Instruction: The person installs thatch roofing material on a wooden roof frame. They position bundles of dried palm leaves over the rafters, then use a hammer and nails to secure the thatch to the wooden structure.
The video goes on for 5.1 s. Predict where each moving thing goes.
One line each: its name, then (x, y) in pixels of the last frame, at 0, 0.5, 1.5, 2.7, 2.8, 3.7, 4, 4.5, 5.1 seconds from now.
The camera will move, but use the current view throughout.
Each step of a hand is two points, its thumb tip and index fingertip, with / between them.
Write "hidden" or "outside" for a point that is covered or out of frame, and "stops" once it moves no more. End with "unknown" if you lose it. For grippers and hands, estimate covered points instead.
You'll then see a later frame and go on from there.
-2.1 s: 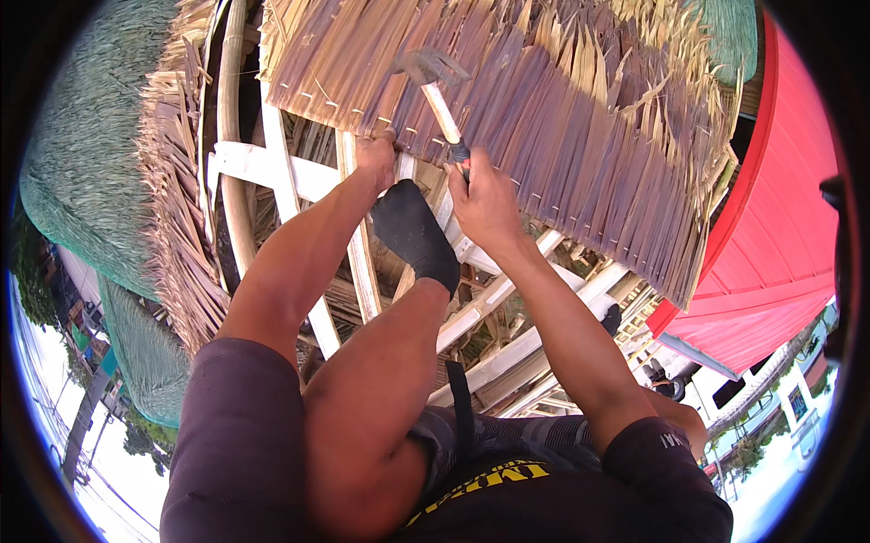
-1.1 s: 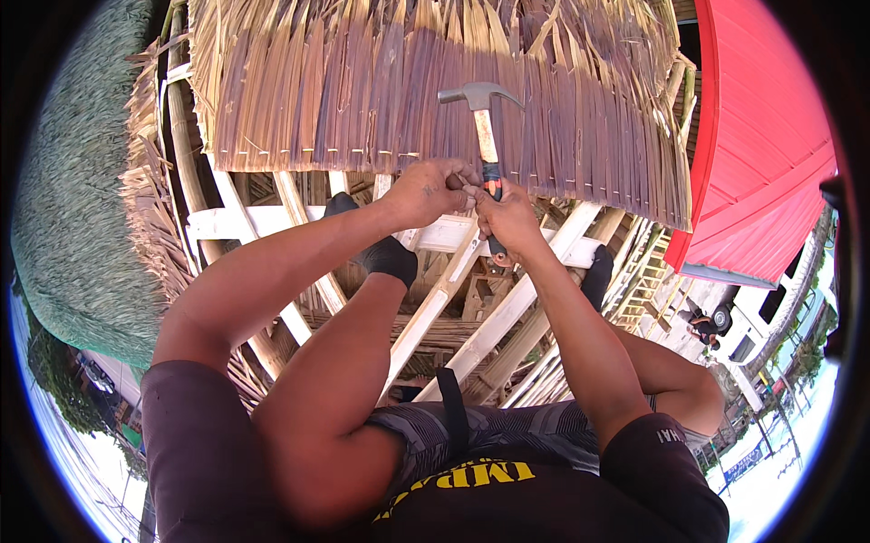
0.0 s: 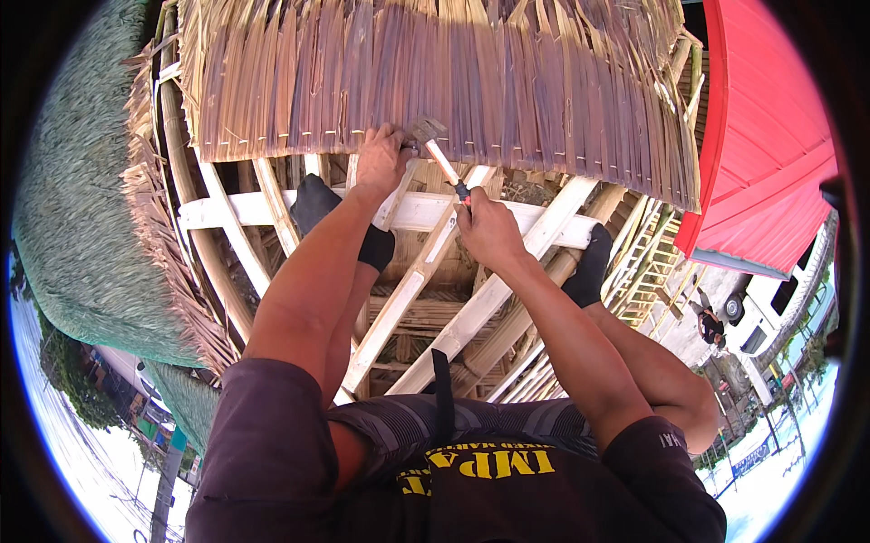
claw hammer: (444, 163) (483, 148) (522, 151) (608, 198) (607, 201) (600, 205) (625, 250) (584, 206) (479, 240)
left hand: (409, 151)/(407, 144) (438, 158)/(431, 161) (437, 150)/(444, 146) (569, 175)/(571, 168) (568, 175)/(571, 169) (526, 152)/(525, 154) (527, 158)/(522, 156) (537, 168)/(534, 168) (365, 56)/(372, 28)
right hand: (460, 212)/(474, 211) (485, 195)/(499, 200) (483, 171)/(491, 162) (591, 235)/(594, 237) (593, 234)/(595, 237) (589, 234)/(587, 244) (604, 252)/(609, 248) (571, 234)/(568, 242) (478, 294)/(497, 294)

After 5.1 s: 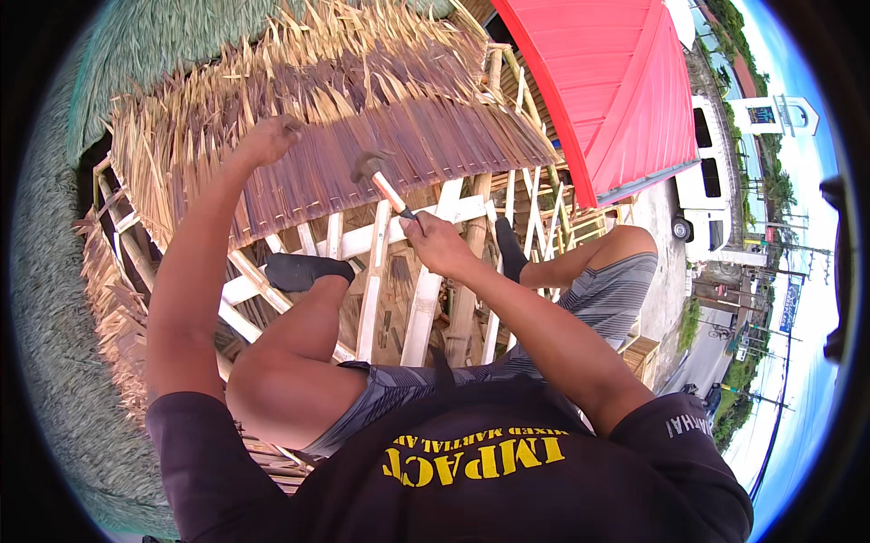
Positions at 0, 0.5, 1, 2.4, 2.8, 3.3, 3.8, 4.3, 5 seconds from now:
claw hammer: (389, 193) (369, 122) (319, 202) (214, 412) (256, 518) outside outside (228, 508) hidden
left hand: (297, 139)/(294, 127) (290, 168)/(290, 157) (239, 295)/(234, 293) (301, 402)/(261, 395) (272, 462)/(264, 451) outside outside outside (204, 472)/(180, 447)
right hand: (403, 217)/(420, 229) (369, 151)/(391, 159) (337, 227)/(347, 217) (228, 399)/(222, 380) (275, 511)/(256, 502) outside outside (212, 512)/(221, 514) unknown

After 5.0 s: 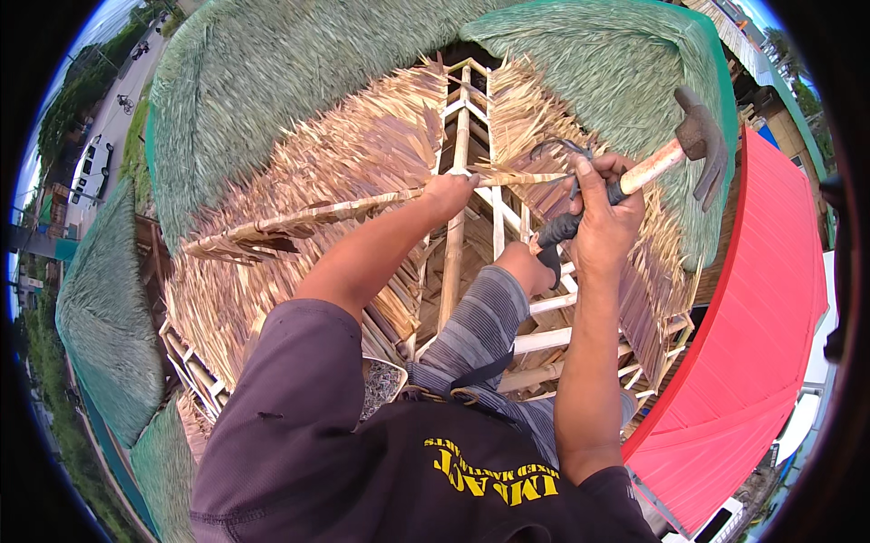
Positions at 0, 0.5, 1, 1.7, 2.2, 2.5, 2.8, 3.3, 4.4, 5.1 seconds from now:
claw hammer: (644, 172) (391, 200) (421, 255) (469, 254) (560, 254) (608, 251) (615, 238) (595, 267) (530, 218) (514, 182)
dried palm thatch panel: (381, 206) (342, 178) (406, 237) (437, 214) (508, 183) (581, 209) (596, 207) (576, 227) (561, 226) (559, 217)
left hand: (461, 194)/(475, 177) (514, 247)/(519, 230) (387, 365)/(393, 354) (387, 384)/(392, 377) (415, 210)/(411, 202) (507, 110)/(498, 107) (536, 123)/(529, 120) (512, 144)/(508, 142) (496, 183)/(494, 180) (494, 188)/(492, 186)
right hand: (583, 162)/(592, 165) (396, 212)/(390, 186) (435, 257)/(415, 235) (484, 261)/(463, 230) (569, 265)/(568, 230) (614, 261)/(617, 234) (620, 249)/(624, 227) (602, 277)/(605, 255) (531, 226)/(534, 221) (512, 205)/(521, 185)

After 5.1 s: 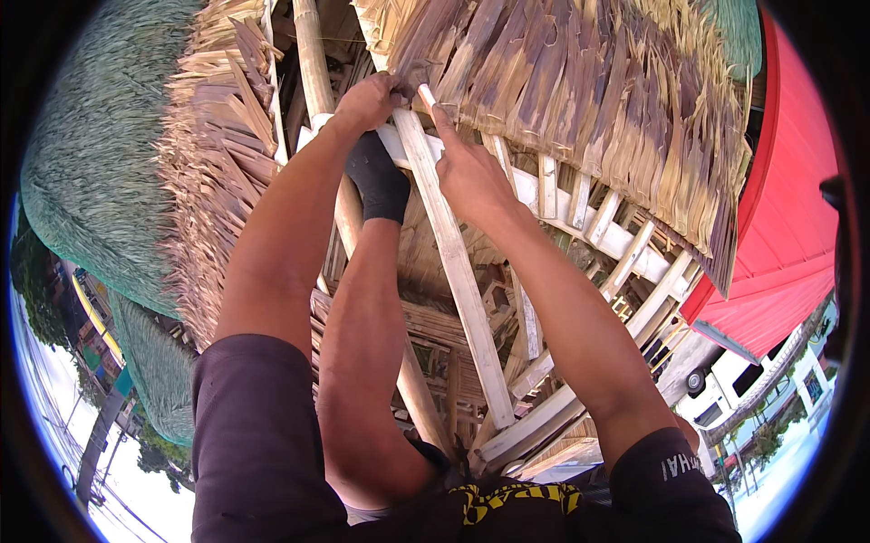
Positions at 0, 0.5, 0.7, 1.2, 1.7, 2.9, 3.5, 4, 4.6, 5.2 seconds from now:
claw hammer: (431, 103) (451, 121) (467, 62) (432, 105) (330, 466) outside outside (590, 383) (561, 200) (541, 161)
dried palm thatch panel: (564, 95) (567, 94) (567, 94) (566, 94) (608, 121) stops
left hand: (403, 101)/(400, 92) (390, 97)/(396, 84) (391, 98)/(394, 84) (381, 95)/(382, 78) (294, 460)/(292, 446) outside outside (527, 426)/(519, 423) (518, 225)/(514, 221) (490, 107)/(487, 100)
right hand: (451, 166)/(449, 99) (463, 177)/(470, 122) (465, 141)/(487, 73) (452, 170)/(446, 113) (368, 493)/(361, 461) outside outside (541, 418)/(538, 412) (536, 232)/(539, 239) (538, 197)/(550, 200)

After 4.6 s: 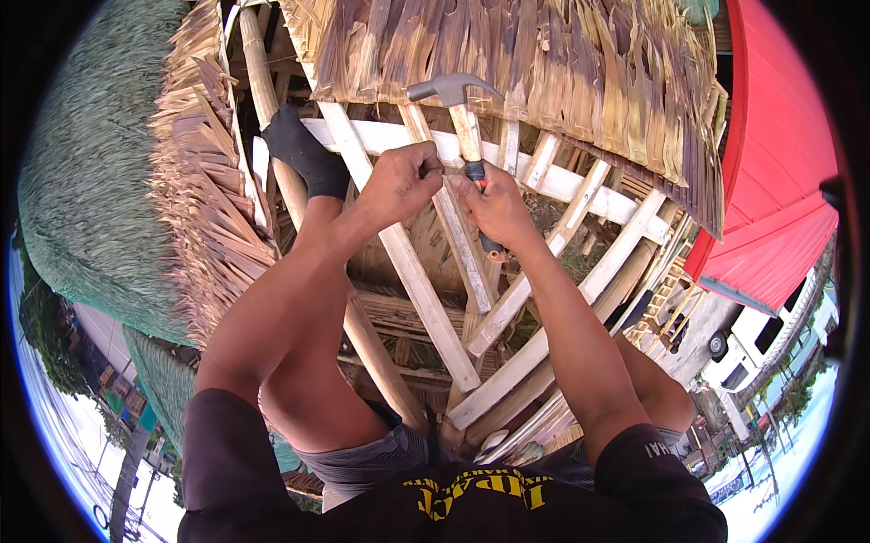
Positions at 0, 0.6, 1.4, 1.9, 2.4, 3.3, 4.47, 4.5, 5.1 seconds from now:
claw hammer: (469, 144) (460, 120) (454, 100) (467, 103) (450, 98) (539, 178) (549, 153) (548, 155) (596, 129)
left hand: (434, 177)/(428, 173) (402, 83)/(401, 78) (404, 97)/(401, 94) (387, 110)/(387, 87) (381, 107)/(388, 84) (514, 210)/(519, 190) (506, 131)/(504, 125) (506, 131)/(505, 125) (486, 133)/(500, 118)
right hand: (448, 178)/(460, 187) (463, 153)/(478, 155) (466, 142)/(478, 143) (464, 153)/(478, 155) (447, 104)/(464, 101) (518, 196)/(521, 212) (544, 189)/(556, 198) (543, 189)/(554, 199) (568, 164)/(575, 170)

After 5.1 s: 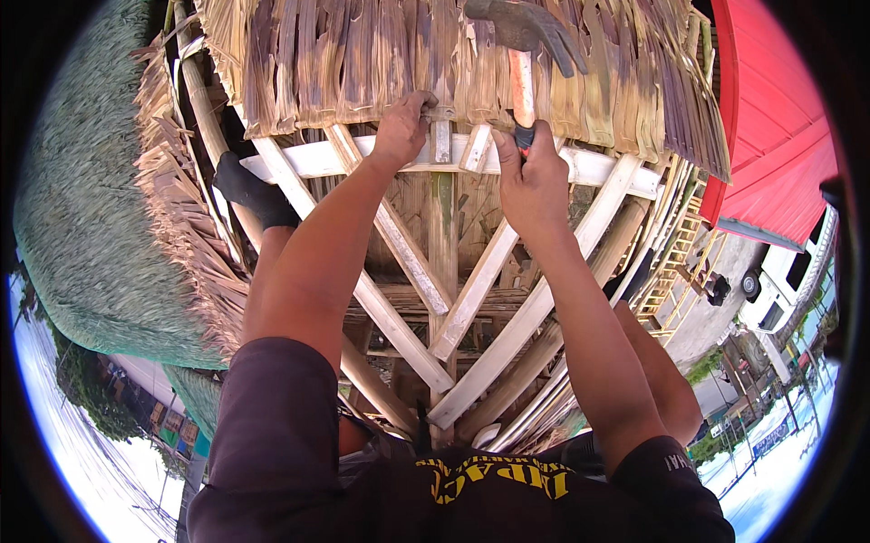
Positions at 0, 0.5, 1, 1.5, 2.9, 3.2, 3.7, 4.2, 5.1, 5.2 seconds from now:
claw hammer: (522, 88) (498, 133) (640, 177) (655, 183) (711, 169) (698, 140) (658, 171) (501, 335) (322, 511) (319, 511)
left hand: (421, 122)/(430, 102) (432, 120)/(436, 96) (613, 188)/(612, 185) (617, 135)/(616, 130) unknown
right hand: (494, 139)/(510, 142) (492, 161)/(499, 172) (624, 188)/(623, 196) (645, 215)/(662, 188) (678, 202)/(710, 173) (673, 189)/(701, 159) (655, 205)/(664, 172) (507, 376)/(516, 328) (352, 524)/(333, 503) (352, 526)/(337, 504)

